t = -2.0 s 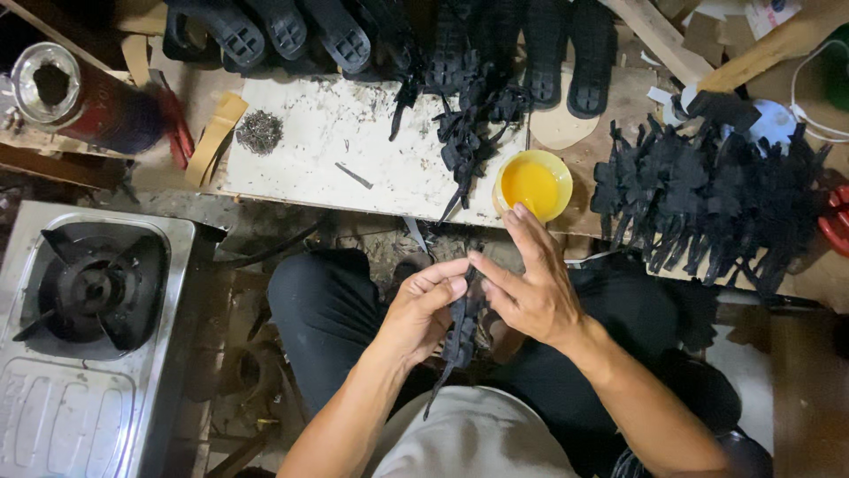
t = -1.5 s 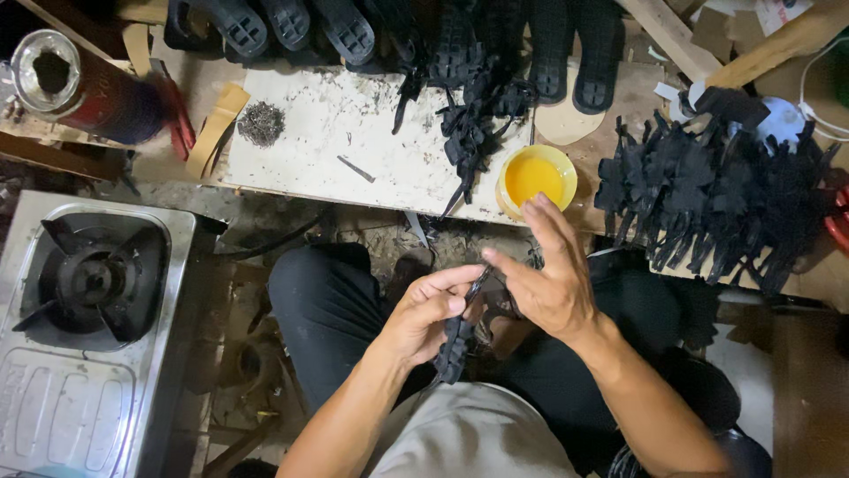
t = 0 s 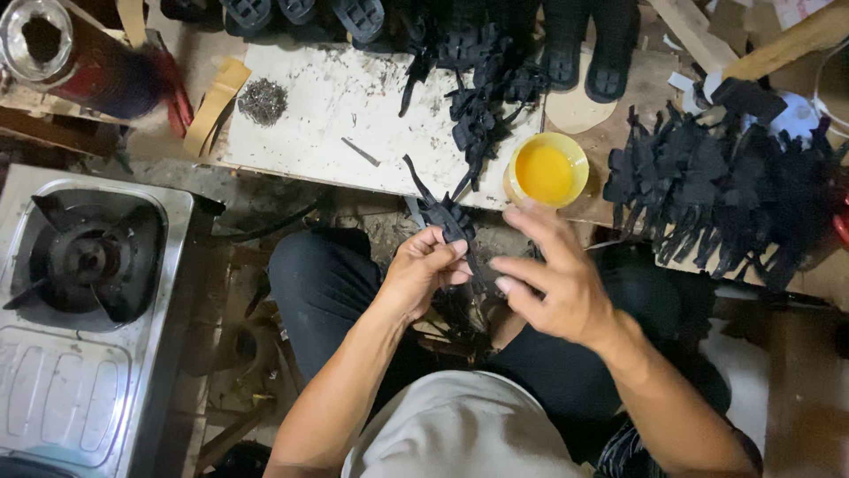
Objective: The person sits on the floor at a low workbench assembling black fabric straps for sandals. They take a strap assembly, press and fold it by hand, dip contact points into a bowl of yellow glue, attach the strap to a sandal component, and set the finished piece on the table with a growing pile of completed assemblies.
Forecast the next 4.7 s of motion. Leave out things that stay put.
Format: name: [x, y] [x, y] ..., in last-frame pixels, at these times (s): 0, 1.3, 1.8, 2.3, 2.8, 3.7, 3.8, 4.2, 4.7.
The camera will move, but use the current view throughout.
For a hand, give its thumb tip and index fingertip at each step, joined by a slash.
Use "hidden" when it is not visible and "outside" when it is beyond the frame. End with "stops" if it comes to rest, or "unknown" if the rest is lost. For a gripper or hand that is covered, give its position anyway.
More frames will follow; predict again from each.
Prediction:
black fabric strap assembly: [450, 223] [505, 283] hidden hidden hidden hidden hidden hidden hidden
black fabric strap assembly: hidden hidden hidden [472, 116] [445, 114] [465, 292] [470, 292] [460, 312] [467, 320]
left hand: [459, 244]/[455, 246] [495, 293]/[502, 285] [485, 277]/[490, 268] [473, 137]/[459, 140] [432, 127]/[440, 145] [450, 244]/[451, 239] [452, 246]/[453, 242] [448, 263]/[450, 253] [456, 266]/[465, 254]
right hand: [508, 281]/[504, 262] [505, 281]/[527, 238] [814, 202]/outside [681, 278]/[693, 257] [622, 297]/[632, 275] [466, 283]/[489, 219] [468, 287]/[490, 223] [522, 219]/[546, 180] [498, 281]/[488, 256]

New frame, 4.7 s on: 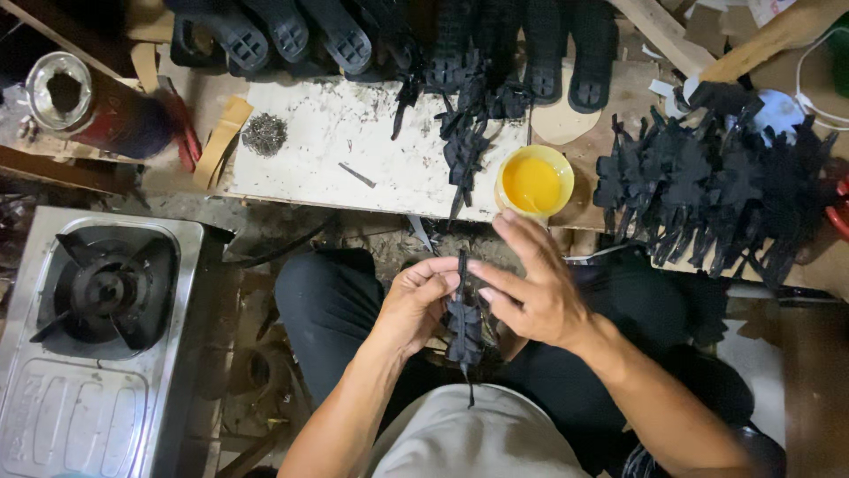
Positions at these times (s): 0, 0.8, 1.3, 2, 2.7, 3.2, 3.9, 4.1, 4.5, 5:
black fabric strap assembly: [464, 329] [464, 322] [469, 283] [441, 227] [461, 231] [451, 225] [592, 252] outside hidden hidden
left hand: [452, 277]/[459, 264] [445, 275]/[452, 251] [472, 307]/[473, 308] [447, 254]/[448, 254] [459, 257]/[459, 261] [456, 251]/[459, 253] [492, 306]/[499, 293] [462, 281]/[467, 274] [456, 201]/[457, 201] [483, 145]/[483, 139]
right hand: [492, 289]/[478, 265] [486, 304]/[491, 256] [480, 282]/[494, 225] [517, 248]/[527, 239] [500, 297]/[473, 285] [506, 297]/[480, 298] [603, 266]/[630, 251] outside outside [788, 280]/[813, 260]

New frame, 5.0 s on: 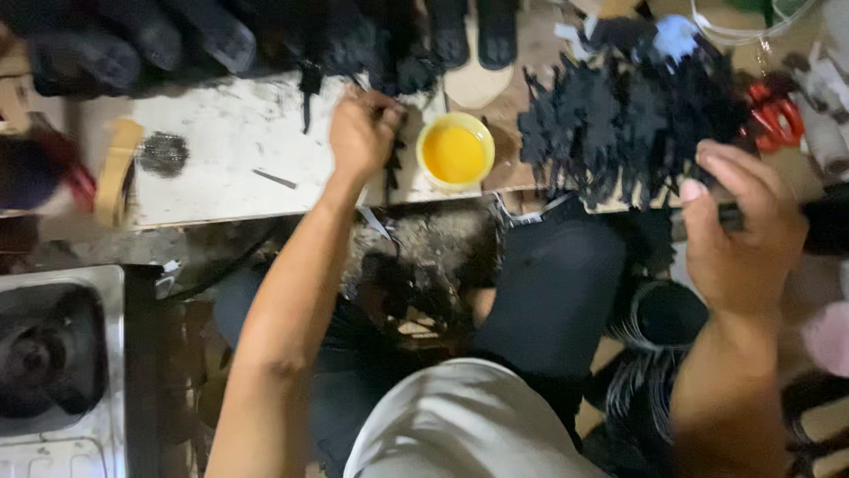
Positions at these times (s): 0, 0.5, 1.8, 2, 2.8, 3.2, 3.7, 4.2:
black fabric strap assembly: [390, 139] [339, 183] [406, 310] [409, 313] [419, 279] [434, 245] [392, 201] [393, 194]
left hand: [397, 112]/[396, 106] [335, 149]/[335, 145] [407, 257]/[418, 230] [410, 259]/[419, 231] [398, 247]/[390, 213] [434, 279]/[437, 276] [408, 234]/[402, 249] [408, 230]/[404, 243]
right hand: [688, 185]/[706, 160] [553, 217]/[558, 191] [438, 237]/[415, 220] [441, 239]/[411, 228] [418, 271]/[420, 212] [432, 232]/[450, 171] [443, 272]/[415, 261] [442, 262]/[414, 251]

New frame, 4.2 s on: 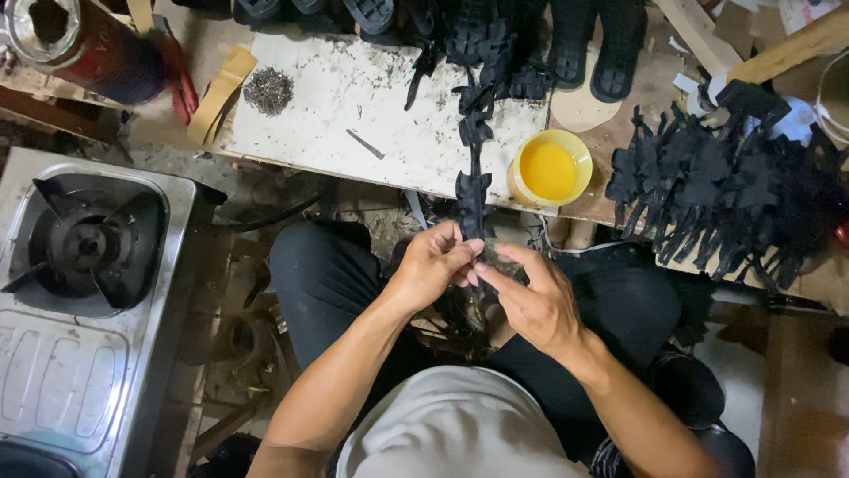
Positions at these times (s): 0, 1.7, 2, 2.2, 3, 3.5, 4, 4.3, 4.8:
black fabric strap assembly: hidden hidden hidden hidden [457, 170] [468, 263] [476, 262] [471, 259] [461, 275]
left hand: [477, 244]/[469, 255] [591, 446]/[615, 421] unknown
right hand: [503, 285]/[483, 266] [797, 273]/[848, 261] [664, 296]/[684, 271] [644, 310]/[663, 286] [531, 279]/[552, 238] [483, 270]/[505, 208] [486, 262]/[498, 222] [487, 265]/[497, 227] [496, 261]/[504, 226]

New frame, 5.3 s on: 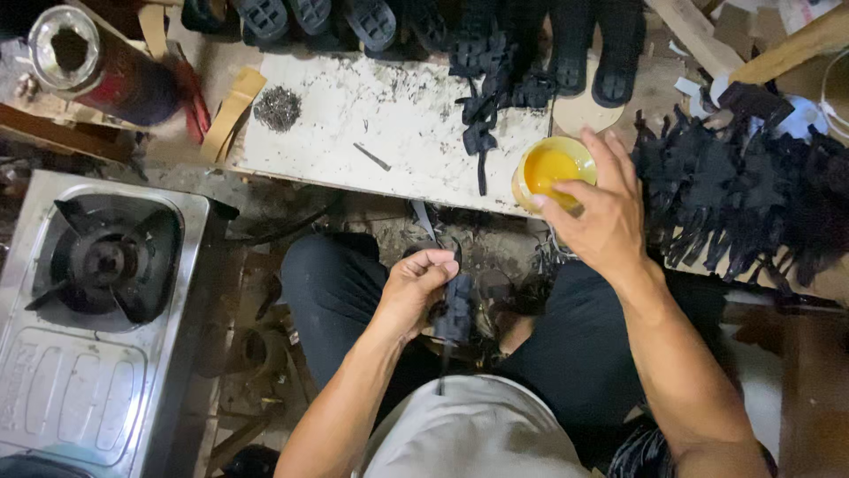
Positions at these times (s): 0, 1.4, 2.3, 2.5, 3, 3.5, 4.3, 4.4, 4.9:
black fabric strap assembly: [454, 313] [459, 309] [459, 233] [456, 226] [461, 218] [460, 214] [711, 232] [846, 194] hidden
left hand: [451, 267]/[453, 259] [454, 267]/[453, 234] [465, 268]/[458, 277] [464, 258]/[453, 269] [468, 252]/[463, 262] [463, 249]/[464, 255] [492, 303]/[495, 295] [485, 295]/[487, 288] [479, 188]/[472, 184]
right hand: [539, 207]/[556, 193] [506, 272]/[507, 238] [532, 223]/[548, 195] [544, 216]/[563, 200] [500, 292]/[473, 275] [504, 288]/[480, 284] [698, 255]/[802, 216] [813, 230]/outside [835, 265]/outside

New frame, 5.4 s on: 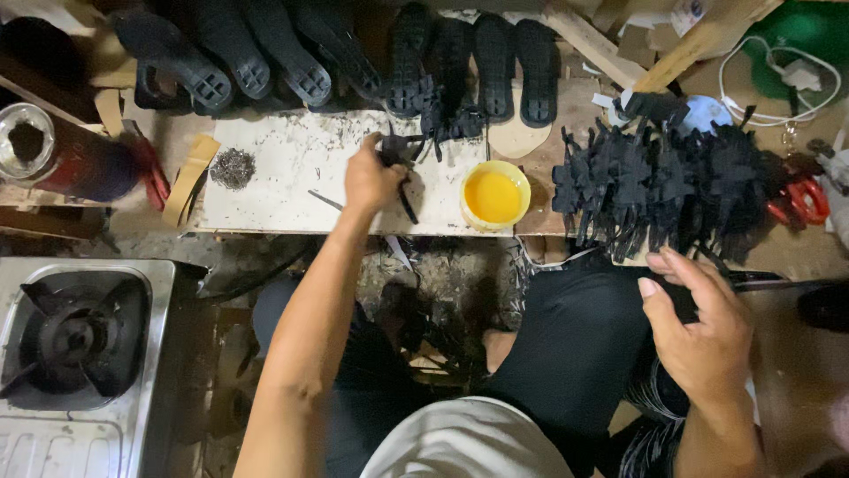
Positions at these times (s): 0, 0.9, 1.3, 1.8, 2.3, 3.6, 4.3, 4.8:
black fabric strap assembly: [394, 151] [444, 294] [445, 334] [463, 320] [431, 345] [430, 363] [438, 309] [442, 288]
left hand: [406, 162]/[383, 124] [422, 257]/[424, 255] [449, 297]/[455, 298] [457, 315]/[459, 311] [431, 305]/[433, 296] [428, 322]/[448, 286] [425, 291]/[422, 259] [444, 312]/[448, 310]
right hand: [642, 282]/[662, 250] [456, 324]/[465, 278] [466, 308]/[475, 258] [471, 285]/[489, 247] [494, 217]/[509, 183] [463, 284]/[443, 279] [445, 324]/[448, 266] [454, 274]/[459, 228]

